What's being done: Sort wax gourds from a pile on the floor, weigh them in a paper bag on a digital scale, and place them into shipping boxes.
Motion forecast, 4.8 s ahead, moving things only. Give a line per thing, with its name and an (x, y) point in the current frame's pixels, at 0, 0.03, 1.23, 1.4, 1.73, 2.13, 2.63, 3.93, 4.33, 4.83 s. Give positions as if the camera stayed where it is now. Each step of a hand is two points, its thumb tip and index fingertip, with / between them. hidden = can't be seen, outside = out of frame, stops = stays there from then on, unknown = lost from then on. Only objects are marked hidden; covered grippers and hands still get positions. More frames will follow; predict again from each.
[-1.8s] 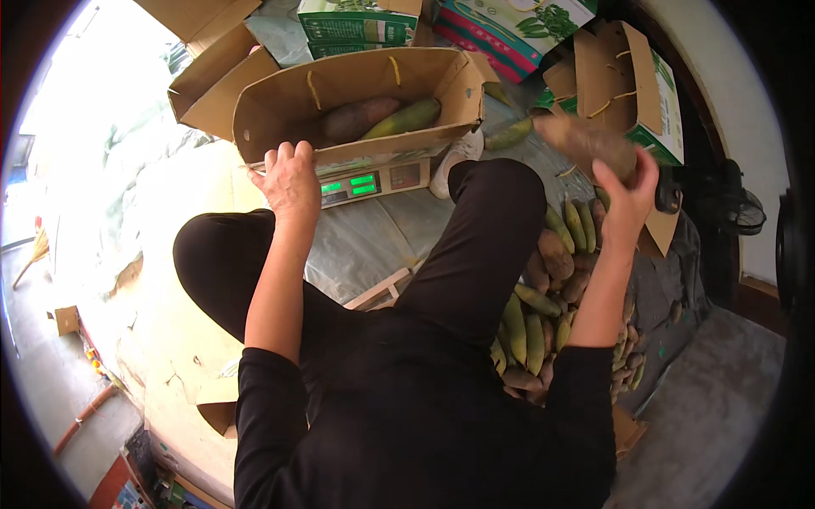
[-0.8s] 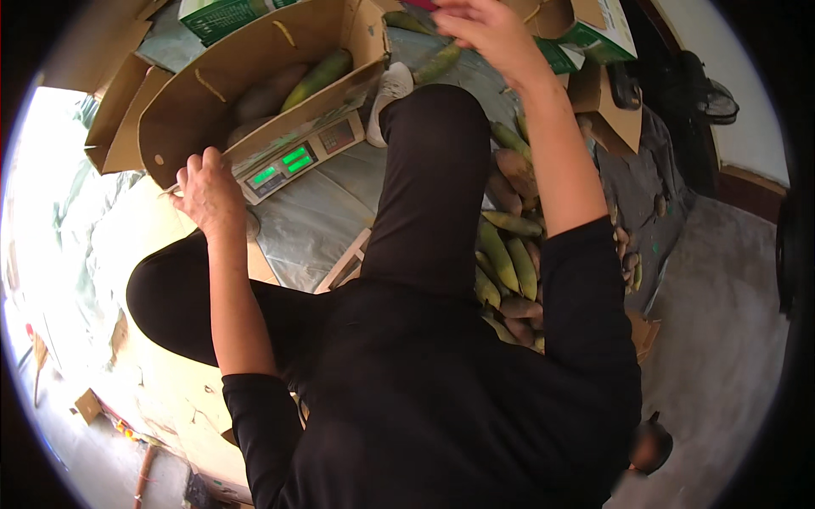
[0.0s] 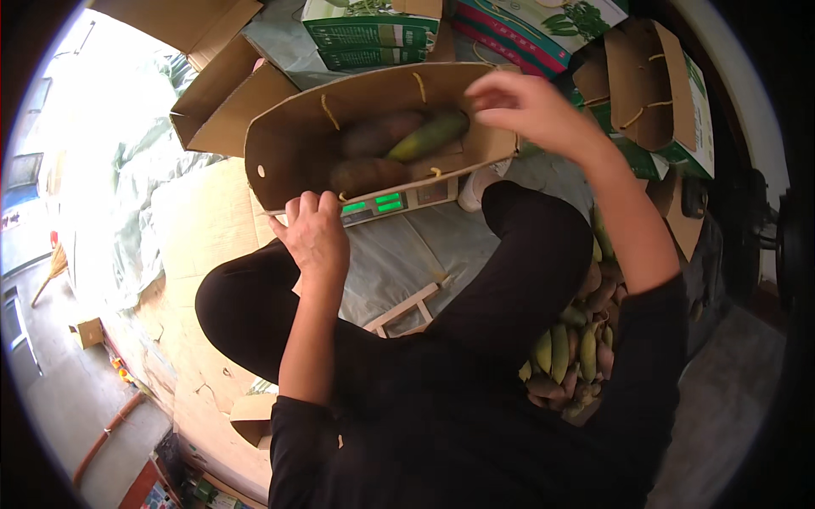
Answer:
long brown wax gourd: (381, 132) (381, 132) (363, 137) (377, 134) (380, 141) stops
yellow-green wax gourd: (429, 136) (429, 136) (429, 136) (429, 136) (408, 155) (399, 170) stops
dark green wax gourd: hidden hidden hidden hidden hidden hidden hidden (568, 248) (425, 89) (440, 147)
left hand: (330, 209)/(327, 209) (332, 208)/(329, 208) (333, 209)/(334, 206) (333, 207)/(334, 203) (334, 206)/(334, 203) (330, 203)/(329, 201) (326, 197)/(321, 188) (330, 201)/(324, 194) (329, 201)/(322, 197) (324, 202)/(317, 194)
right hand: (496, 124)/(485, 102) (464, 126)/(451, 101) (390, 145)/(395, 128) (433, 145)/(437, 128) (459, 167)/(445, 149) (411, 144)/(396, 121) (558, 258)/(561, 250) (561, 283)/(578, 260) (485, 146)/(481, 87) (550, 174)/(553, 147)

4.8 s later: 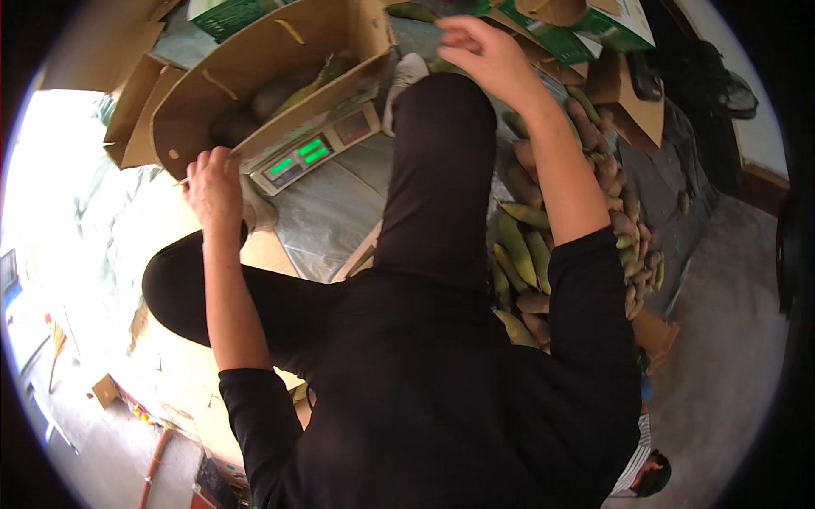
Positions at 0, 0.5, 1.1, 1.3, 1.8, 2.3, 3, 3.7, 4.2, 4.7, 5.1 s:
long green wax gourd: (516, 248) (516, 248) (502, 248) (500, 247) (506, 214) (382, 2) (257, 87) stops
green wax gourd: (540, 261) (540, 261) (540, 261) (540, 261) (540, 261) (540, 261) (540, 261) (545, 256) (523, 254) (515, 231) (509, 48)
left hand: (235, 159)/(228, 155) (234, 161)/(226, 157) (237, 159)/(230, 156) (239, 157)/(232, 154) (224, 162)/(216, 148) (226, 157)/(216, 146) (225, 153)/(215, 143) (215, 156)/(206, 147) stops
right hand: (444, 57)/(441, 32) (525, 242)/(533, 236) (503, 273)/(518, 265) (495, 277)/(510, 269) (508, 234)/(519, 226) (435, 44)/(435, 2) (496, 94)/(495, 84) (536, 270)/(551, 248) (522, 278)/(541, 257) (513, 245)/(528, 232) (521, 90)/(532, 54)

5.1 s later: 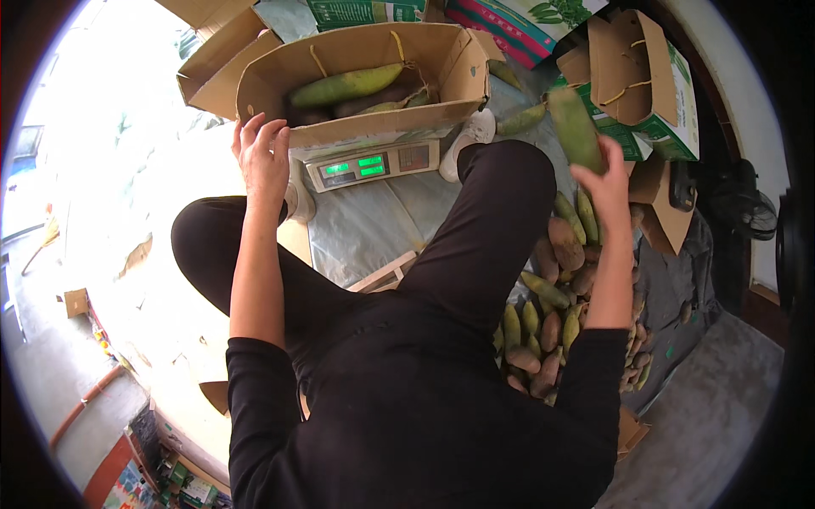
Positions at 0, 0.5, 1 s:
green wax gourd: (577, 131) (395, 94) (400, 92)
left hand: (284, 131)/(282, 125) (283, 133)/(280, 125) (272, 129)/(266, 117)
right hand: (575, 170)/(593, 141) (429, 82)/(427, 48) (496, 59)/(506, 52)

